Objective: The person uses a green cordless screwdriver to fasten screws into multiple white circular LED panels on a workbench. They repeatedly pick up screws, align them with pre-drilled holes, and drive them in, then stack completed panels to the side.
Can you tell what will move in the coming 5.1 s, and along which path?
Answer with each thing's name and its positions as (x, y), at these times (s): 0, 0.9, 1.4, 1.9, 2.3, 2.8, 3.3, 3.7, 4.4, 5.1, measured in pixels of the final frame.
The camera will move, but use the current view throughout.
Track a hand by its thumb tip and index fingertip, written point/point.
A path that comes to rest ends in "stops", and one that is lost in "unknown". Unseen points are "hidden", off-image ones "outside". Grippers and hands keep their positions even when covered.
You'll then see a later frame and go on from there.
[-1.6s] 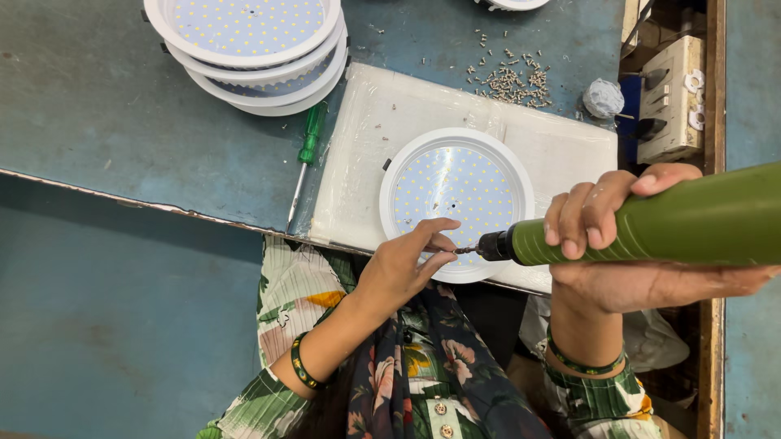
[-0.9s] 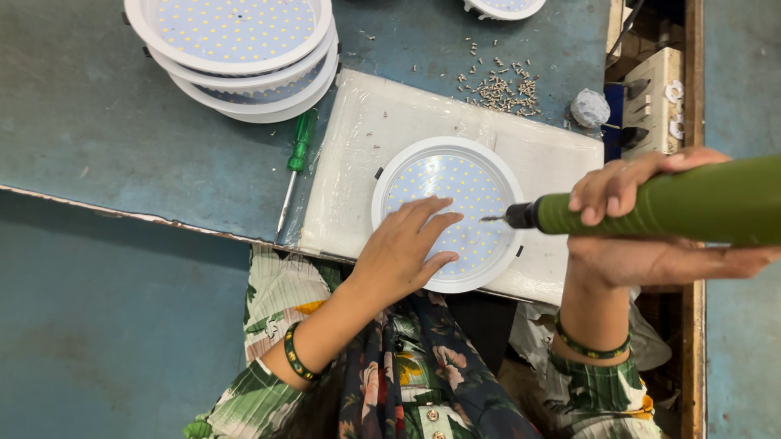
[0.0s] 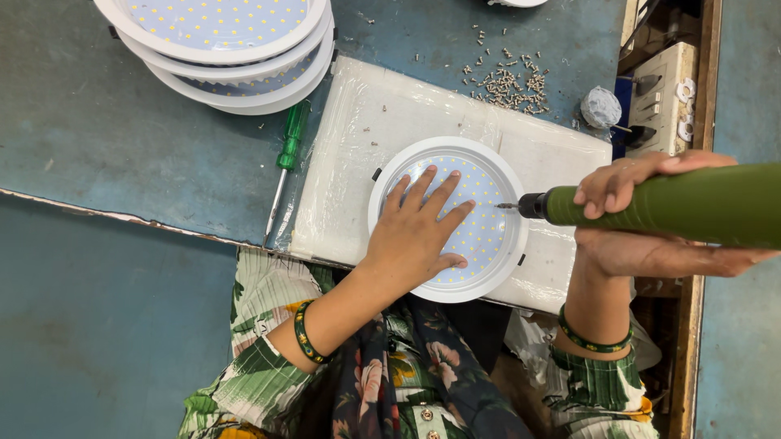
green electric screwdriver: (659, 204) (652, 157) (665, 222) (652, 227) (652, 231) (641, 236) (633, 225) (602, 155) (557, 117) (551, 100)
small metal screw: hidden hidden hidden hidden (453, 235) (454, 238) (450, 237) (445, 177) (431, 173) (432, 176)
left hand: (460, 268)/(471, 204) (461, 269)/(473, 204) (429, 233)/(429, 223) (423, 231)/(431, 230) (445, 251)/(442, 243) (446, 253)/(446, 242) (443, 252)/(443, 213) (439, 258)/(435, 212) stops
right hand: (750, 276)/(666, 174) (761, 215)/(629, 155) outside/(645, 211) outside/(627, 213) outside/(642, 218) outside/(641, 223) (780, 294)/(627, 210) (719, 211)/(606, 125) (649, 171)/(539, 99) (654, 137)/(525, 91)

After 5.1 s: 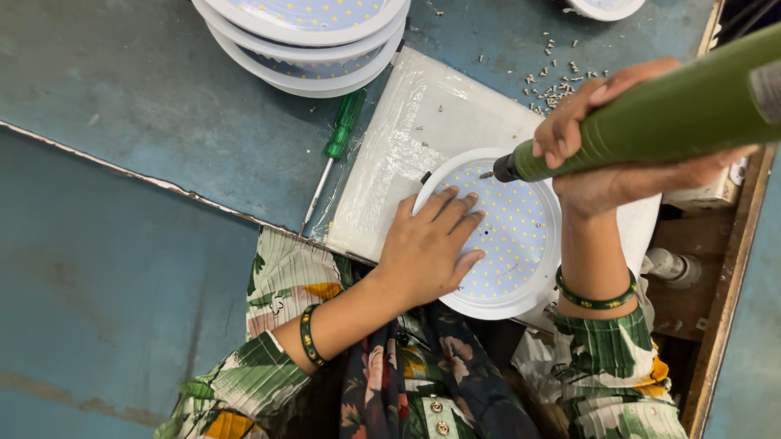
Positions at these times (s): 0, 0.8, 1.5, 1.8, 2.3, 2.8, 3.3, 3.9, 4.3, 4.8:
green electric screwdriver: (641, 119) (737, 278) (711, 287) (713, 288) (714, 294) (711, 293) (695, 309) (678, 333) (657, 326) (668, 301)
small metal screw: hidden hidden (492, 250) (487, 245) (489, 245) (490, 246) (505, 277) (498, 276) stops
left hand: (478, 257)/(479, 213) (466, 278)/(463, 282) (495, 269)/(495, 262) (485, 257)/(491, 251) (489, 258)/(497, 251) (497, 261)/(503, 251) (500, 281)/(529, 257) (471, 319)/(489, 272) (458, 281)/(469, 275) (453, 294)/(471, 276)
right hand: (756, 175)/(609, 105) outside/(737, 259) outside/(731, 268) outside/(748, 271) outside/(748, 274) outside/(741, 272) outside/(685, 287) (763, 415)/(650, 298) (759, 419)/(638, 294) (780, 377)/(644, 276)

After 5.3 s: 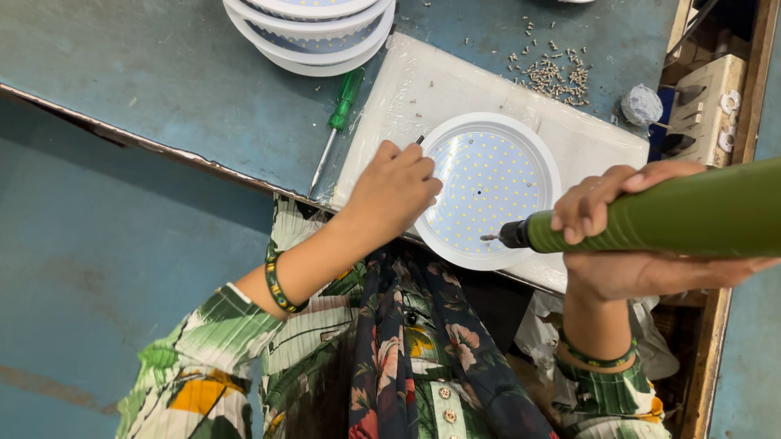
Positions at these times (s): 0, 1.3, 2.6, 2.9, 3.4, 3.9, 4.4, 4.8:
green electric screwdriver: (653, 219) (682, 220) (588, 193) (582, 191) (579, 191) (566, 176) (536, 162) (535, 167)
small metal screw: hidden (481, 211) (432, 204) (429, 205) (428, 206) (426, 206) stops
left hand: (432, 201)/(431, 192) (474, 202)/(481, 201) (430, 156)/(422, 141) stops
right hand: (773, 287)/(631, 204) outside/(707, 195) (663, 242)/(554, 173) (664, 246)/(552, 170) (661, 246)/(550, 167) (624, 235)/(526, 156) (583, 209)/(487, 151) (585, 218)/(483, 157)

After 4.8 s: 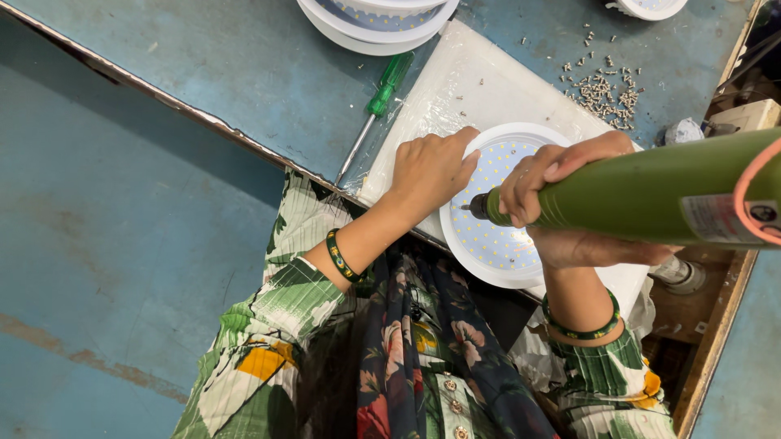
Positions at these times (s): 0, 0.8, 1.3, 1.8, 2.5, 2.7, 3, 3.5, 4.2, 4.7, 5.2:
green electric screwdriver: (635, 196) (626, 202) (635, 205) (692, 144) (676, 106) (668, 103) (674, 113) (740, 192) (730, 199) (710, 210) (727, 217)
right hand: (688, 261)/(570, 173) (675, 263)/(558, 184) (688, 263)/(576, 187) outside/(708, 114) outside/(676, 86) outside/(655, 97) (773, 162)/(658, 96) outside/(745, 172) outside/(744, 182) outside/(725, 193) outside/(746, 197)

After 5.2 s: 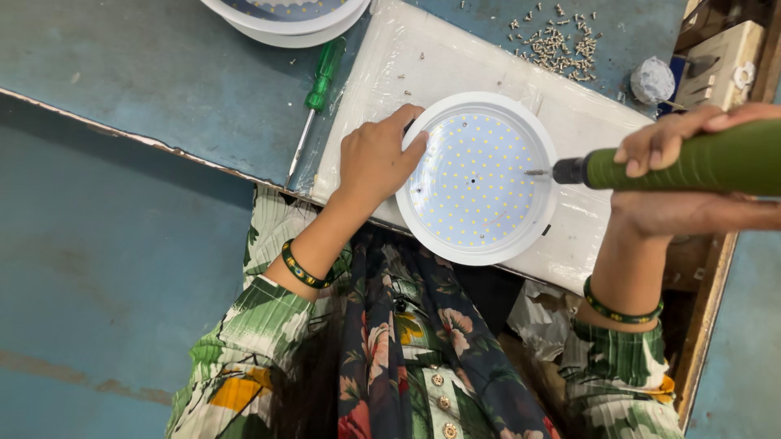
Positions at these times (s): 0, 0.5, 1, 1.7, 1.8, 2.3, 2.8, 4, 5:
green electric screwdriver: (683, 163) (651, 266) (650, 268) (627, 284) (623, 280) (686, 203) (777, 192) outside outside
white circular LED panel: (476, 179) (476, 179) (476, 179) (476, 179) (476, 179) (471, 174) (475, 178) outside outside
left hand: (425, 136)/(422, 119) (421, 134)/(418, 119) (421, 136)/(418, 120) (426, 136)/(421, 120) (425, 134)/(421, 118) (423, 129)/(419, 107) (417, 139)/(417, 114) outside outside
right hand: outside/(702, 139) (775, 354)/(653, 236) (765, 354)/(658, 238) (720, 376)/(626, 250) (710, 367)/(628, 245) outside/(732, 165) (771, 197)/outside (509, 181)/(509, 167) (515, 188)/(512, 179)

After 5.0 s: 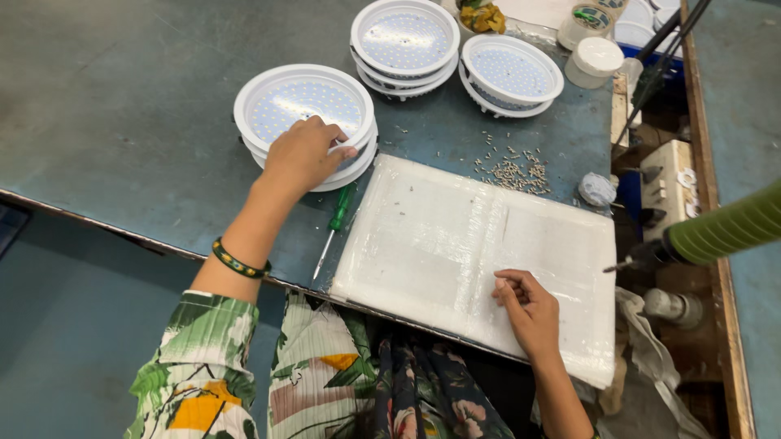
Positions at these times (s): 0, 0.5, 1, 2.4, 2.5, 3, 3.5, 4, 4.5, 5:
white circular LED panel: (304, 111) (311, 115) (415, 156) (456, 256) (455, 257) stops
left hand: (352, 153)/(341, 140) (363, 140)/(342, 120) (428, 216)/(421, 200) (452, 299)/(477, 262) (456, 303)/(484, 262) (462, 302)/(480, 255) (470, 300)/(478, 250) (466, 307)/(483, 251) (459, 312)/(485, 264) (460, 309)/(484, 261)
right hand: (500, 283)/(498, 276) (503, 281)/(501, 277) (535, 278)/(525, 272) (511, 283)/(522, 259) (510, 282)/(520, 258) (510, 281)/(518, 260) stops

